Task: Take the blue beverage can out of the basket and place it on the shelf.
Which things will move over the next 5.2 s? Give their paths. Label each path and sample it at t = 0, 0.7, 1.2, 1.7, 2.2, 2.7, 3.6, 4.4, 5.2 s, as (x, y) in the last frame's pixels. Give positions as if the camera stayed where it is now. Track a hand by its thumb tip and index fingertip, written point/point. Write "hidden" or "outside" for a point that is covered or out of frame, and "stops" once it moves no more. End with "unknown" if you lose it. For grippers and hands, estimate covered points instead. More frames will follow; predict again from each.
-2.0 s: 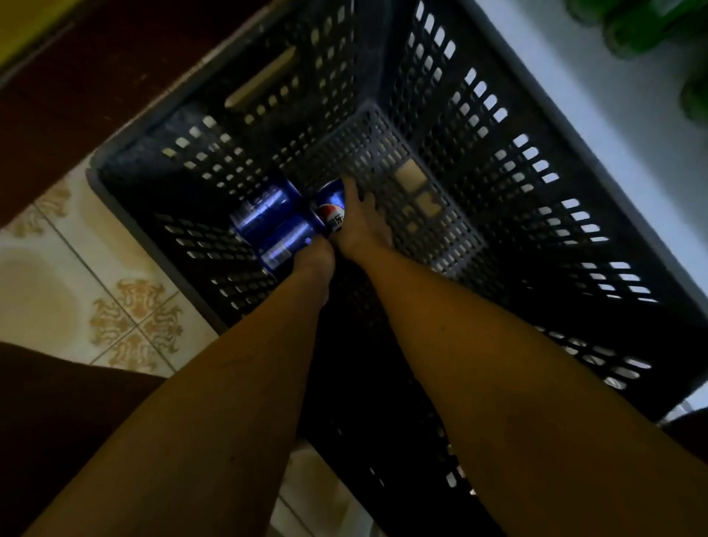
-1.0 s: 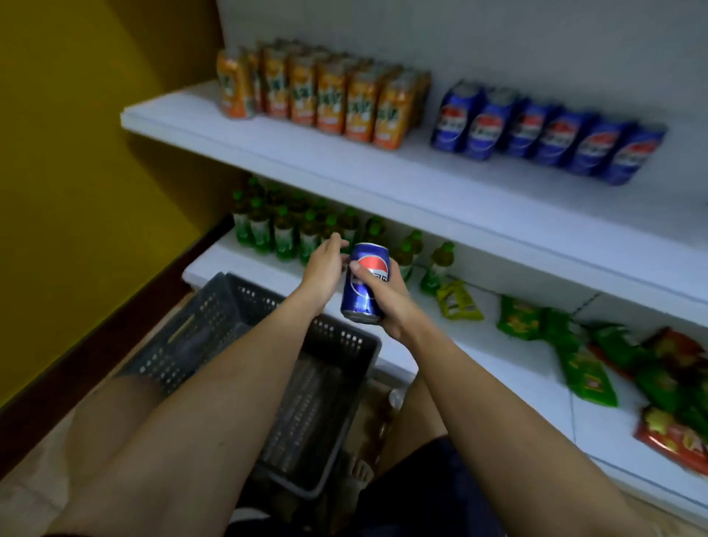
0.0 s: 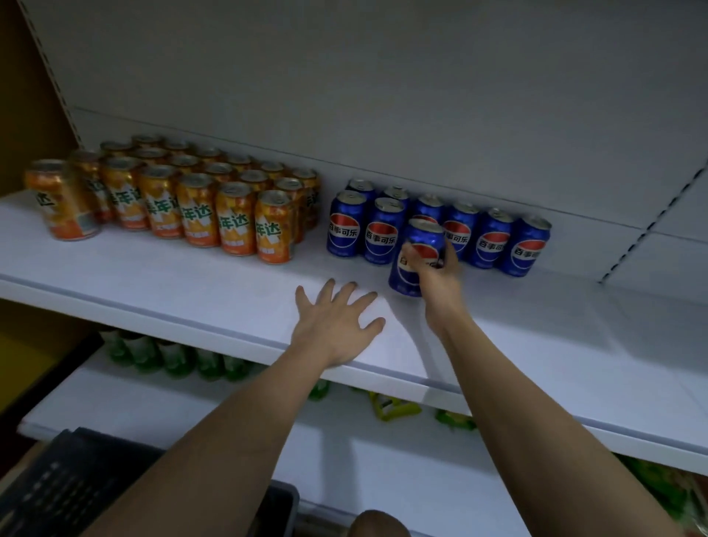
blue Pepsi can: (417, 257) (419, 237) stops
blue Pepsi can: hidden hidden hidden hidden hidden outside outside (246, 401) (446, 277)
left hand: (381, 314)/(375, 288) (381, 314)/(373, 286) (363, 324)/(355, 302) (211, 356)/(228, 380) outside outside outside (206, 336)/(228, 328) (414, 334)/(409, 303)
right hand: (405, 245)/(431, 235) (404, 237)/(433, 229) (386, 315)/(400, 311) (227, 396)/(241, 397) outside outside outside (215, 381)/(225, 365) (439, 255)/(468, 243)

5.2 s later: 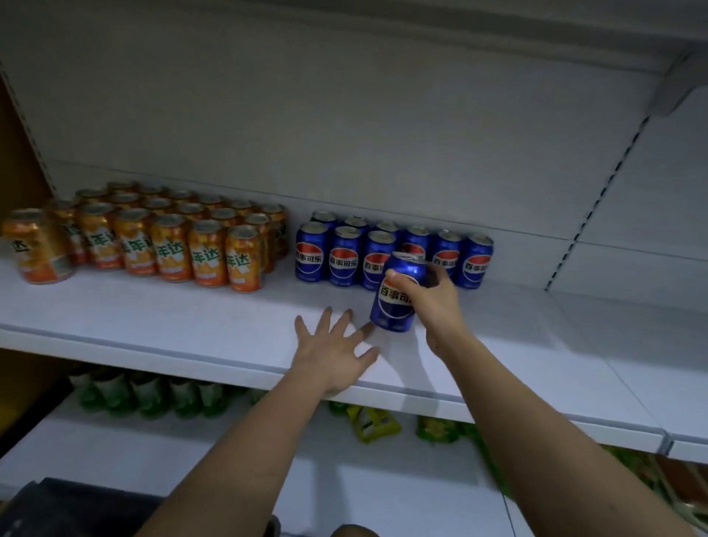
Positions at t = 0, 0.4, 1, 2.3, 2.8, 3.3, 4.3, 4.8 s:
blue Pepsi can: (398, 291) (412, 269) stops
left hand: (376, 347)/(372, 319) (376, 345)/(371, 317) (371, 342)/(364, 317) outside outside outside outside/(185, 536) outside/(369, 499)
right hand: (389, 273)/(415, 261) (403, 257)/(432, 246) (403, 297)/(425, 295) outside outside outside outside outside

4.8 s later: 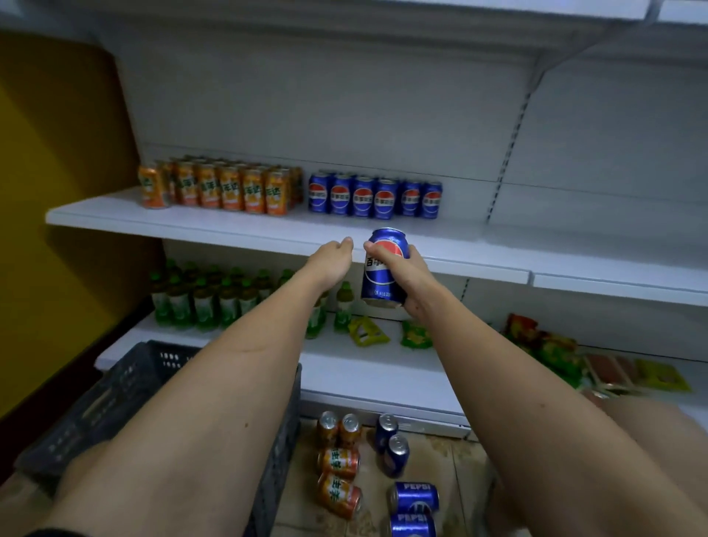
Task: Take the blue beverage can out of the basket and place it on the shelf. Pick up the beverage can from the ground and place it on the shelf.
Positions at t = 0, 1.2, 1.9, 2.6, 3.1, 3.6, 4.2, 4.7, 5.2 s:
blue Pepsi can: (385, 267) (407, 203) stops
blue Pepsi can: (395, 455) (395, 455) (395, 455) (395, 455) (396, 454) (395, 456) (409, 386) (444, 273) (456, 225)
left hand: (349, 236)/(345, 249) (389, 237)/(385, 228) (381, 236)/(374, 232) (375, 391)/(375, 390) (383, 454)/(383, 457) (380, 461)/(377, 469) (389, 351)/(388, 348) (416, 240)/(417, 237) (420, 240)/(410, 235)
right hand: (363, 244)/(381, 248) (397, 196)/(414, 190) (406, 221)/(412, 225) (388, 378)/(391, 379) (388, 452)/(405, 441) (391, 452)/(400, 439) (416, 368)/(420, 363) (459, 248)/(450, 249) (465, 202)/(459, 204)

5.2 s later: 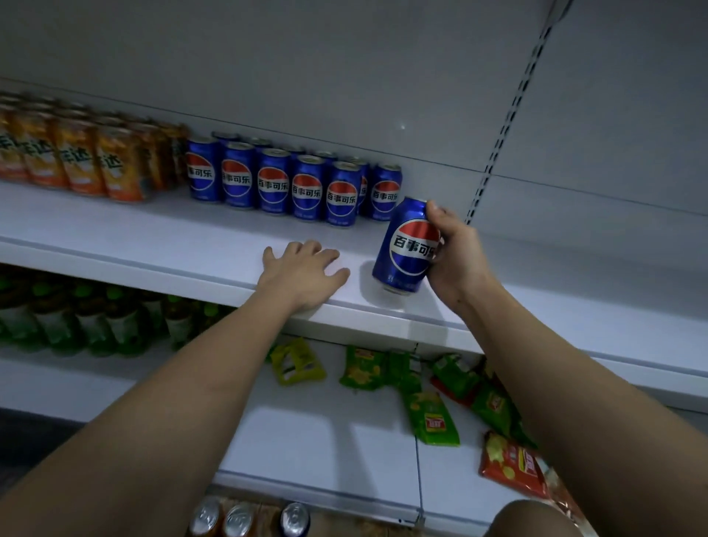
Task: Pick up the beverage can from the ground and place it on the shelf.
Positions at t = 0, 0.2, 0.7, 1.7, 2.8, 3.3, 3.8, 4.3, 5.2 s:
blue Pepsi can: (407, 245) (398, 226) (378, 199) stops
blue Pepsi can: (294, 520) (294, 520) (294, 520) (294, 520) (290, 527) (297, 530) (260, 497) (241, 343) (209, 187)
left hand: (345, 266)/(336, 250) (346, 267)/(337, 248) (345, 267)/(338, 247) (325, 250)/(322, 254) (262, 511)/(267, 534) (262, 507)/(267, 517) (235, 438)/(243, 439) (178, 290)/(190, 288) (167, 237)/(176, 222)
right hand: (420, 209)/(415, 209) (407, 198)/(407, 194) (381, 182)/(391, 171) (357, 257)/(355, 261) outside/(284, 500) outside/(285, 503) (240, 515)/(256, 468) (198, 345)/(233, 323) (163, 157)/(204, 153)

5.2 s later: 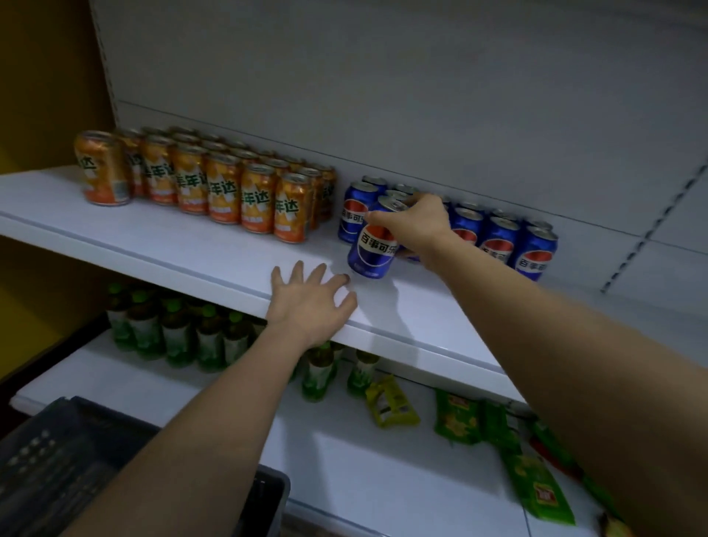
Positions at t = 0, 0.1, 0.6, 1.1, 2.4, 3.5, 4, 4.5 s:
blue Pepsi can: (377, 237) (358, 232) (348, 223) (353, 223) hidden hidden hidden (352, 224)
blue Pepsi can: outside outside outside outside outside outside outside (437, 506)
left hand: (351, 289)/(347, 270) (352, 290)/(346, 269) (352, 291)/(345, 268) (351, 291)/(346, 272) (386, 532)/(383, 531) outside outside (403, 405)/(406, 395)
right hand: (368, 215)/(394, 210) (348, 210)/(380, 202) (340, 206)/(379, 185) (346, 220)/(380, 217) outside outside outside (444, 481)/(442, 474)

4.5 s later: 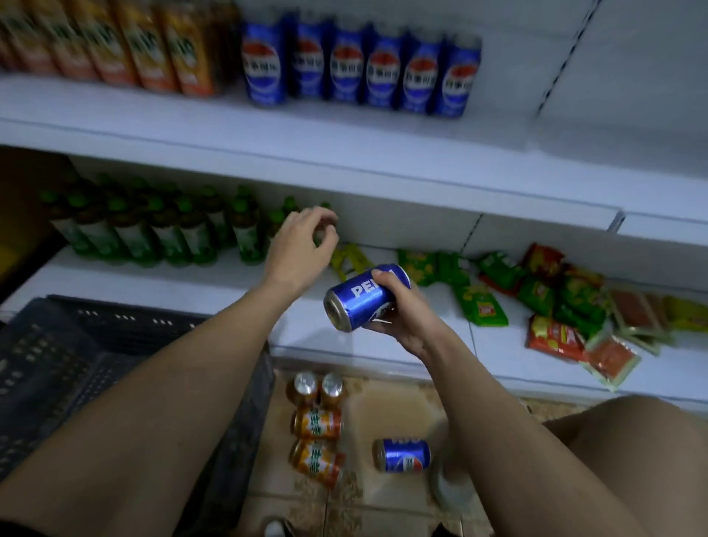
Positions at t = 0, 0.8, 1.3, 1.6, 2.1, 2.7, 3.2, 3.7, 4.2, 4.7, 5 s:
blue Pepsi can: (366, 297) (328, 87) (312, 77) (310, 78) (305, 85) stops
blue Pepsi can: (400, 455) (400, 455) (400, 455) (400, 455) (400, 455) (400, 455) (400, 455) (404, 451) (404, 458) (400, 411) (393, 338)
left hand: (330, 226)/(334, 221) (303, 135)/(291, 119) (303, 138)/(294, 117) (303, 138)/(294, 117) (305, 134)/(294, 118) (326, 222)/(331, 227) (353, 357)/(358, 373) (380, 425)/(381, 436) (377, 423)/(375, 431) (371, 375)/(373, 379) (368, 305)/(370, 298)
right hand: (370, 277)/(375, 280) (324, 31)/(339, 60) (281, 30)/(318, 27) (286, 48)/(316, 36) (309, 116)/(325, 119) (340, 260)/(349, 264) (373, 361)/(372, 374) (402, 443)/(441, 458) (398, 439)/(423, 462) (390, 394)/(395, 402) (376, 326)/(390, 328)

